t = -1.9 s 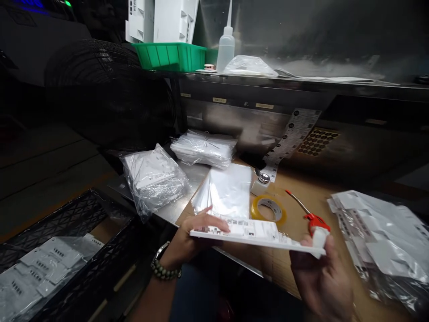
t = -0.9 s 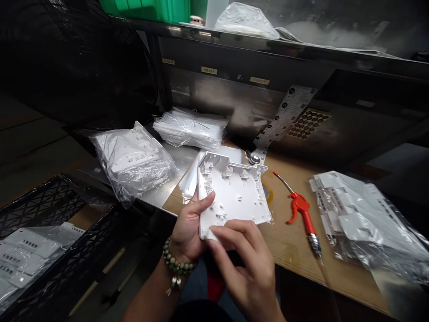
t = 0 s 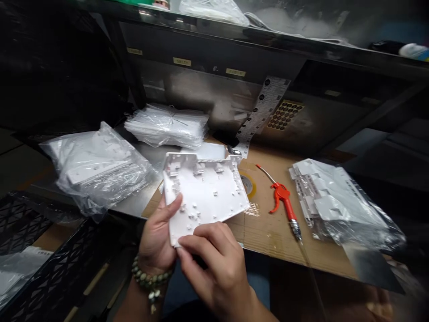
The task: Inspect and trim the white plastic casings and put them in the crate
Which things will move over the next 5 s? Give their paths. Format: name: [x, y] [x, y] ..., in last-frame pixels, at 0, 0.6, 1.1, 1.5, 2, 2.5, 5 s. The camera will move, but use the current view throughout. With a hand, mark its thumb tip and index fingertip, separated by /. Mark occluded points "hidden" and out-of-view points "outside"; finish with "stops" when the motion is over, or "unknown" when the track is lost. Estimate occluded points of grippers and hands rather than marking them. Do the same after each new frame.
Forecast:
white plastic casing: [203, 194] [184, 200] [178, 219] [194, 226] [205, 232] [205, 228] [96, 272]
small white wipe: [178, 244] [257, 210] [275, 191] [260, 183] [200, 196] [229, 179] hidden
left hand: [181, 194]/[177, 175] [142, 204]/[143, 179] [140, 228]/[141, 199] [156, 236]/[153, 201] [201, 233]/[188, 196] [187, 232]/[174, 196] [101, 288]/[104, 277]
right hand: [192, 246]/[188, 240] [259, 218]/[257, 212] [278, 197]/[277, 193] [266, 186]/[265, 182] [216, 202]/[214, 194] [237, 184]/[236, 177] unknown

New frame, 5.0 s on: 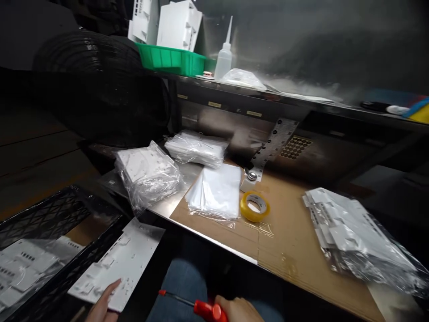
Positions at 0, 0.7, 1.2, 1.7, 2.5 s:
white plastic casing: [122, 264] [152, 254] [256, 251] [298, 248] [279, 250]
left hand: [123, 280]/[126, 271] [123, 253]/[127, 241] [232, 216]/[228, 223] [216, 217]/[215, 207] [217, 198]/[212, 192]

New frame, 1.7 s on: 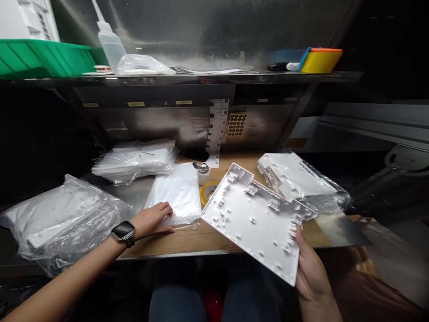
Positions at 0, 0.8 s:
white plastic casing: [256, 221] [244, 231]
left hand: [174, 231]/[171, 220] [168, 211]/[163, 205]
right hand: [294, 224]/[279, 216] [277, 225]/[262, 221]

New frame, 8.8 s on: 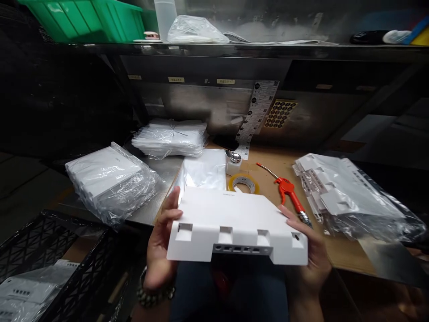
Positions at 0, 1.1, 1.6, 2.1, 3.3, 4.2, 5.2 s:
white plastic casing: [235, 227] [222, 223] [219, 223] [214, 226] [218, 229] [175, 224] [183, 205]
small white wipe: hidden hidden hidden hidden hidden [249, 182] [255, 165]
left hand: [147, 254]/[177, 204] [142, 224]/[184, 209] [144, 220]/[181, 198] [141, 231]/[191, 205] [183, 238]/[185, 226] [134, 236]/[141, 214] [151, 214]/[156, 196]
right hand: [284, 238]/[290, 225] [294, 249]/[284, 227] [294, 247]/[281, 225] [290, 249]/[280, 228] [268, 224]/[265, 215] [247, 180]/[243, 177] [254, 164]/[254, 163]

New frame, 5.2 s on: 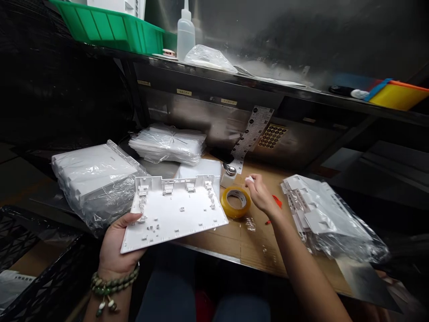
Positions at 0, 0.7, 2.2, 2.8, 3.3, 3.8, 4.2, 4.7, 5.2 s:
white plastic casing: [176, 213] [184, 205] hidden hidden [173, 235] [189, 233] [194, 246] [204, 243] [198, 240]
small white wipe: [249, 181] [233, 166] [246, 219] [239, 231] [245, 195] [243, 195] [192, 203] [222, 191] hidden
left hand: [144, 219]/[148, 201] [162, 210]/[167, 193] unknown
right hand: [249, 179]/[248, 178] [235, 166]/[233, 168] [243, 222]/[243, 220] [234, 234]/[230, 228] [247, 195]/[245, 192] [245, 196]/[246, 193] [202, 207]/[200, 202] [231, 193]/[229, 188] [240, 197]/[241, 199]

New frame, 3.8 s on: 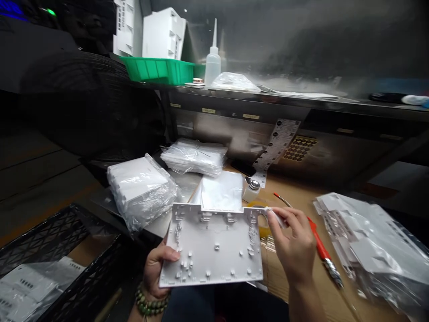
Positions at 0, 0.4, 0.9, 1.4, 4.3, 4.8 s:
white plastic casing: [213, 246] [219, 261] [230, 260] [225, 255] hidden hidden
red air blow gun: [314, 231] [314, 231] [314, 231] [314, 231] outside outside
small white wipe: [270, 213] [221, 218] [250, 207] hidden [262, 218] [262, 218]
left hand: [177, 258]/[185, 216] [218, 273]/[208, 218] [216, 270]/[209, 218] [177, 234]/[204, 215] unknown
right hand: [272, 214]/[273, 211] [230, 223]/[228, 217] [258, 210]/[256, 205] [265, 213]/[266, 215] outside outside

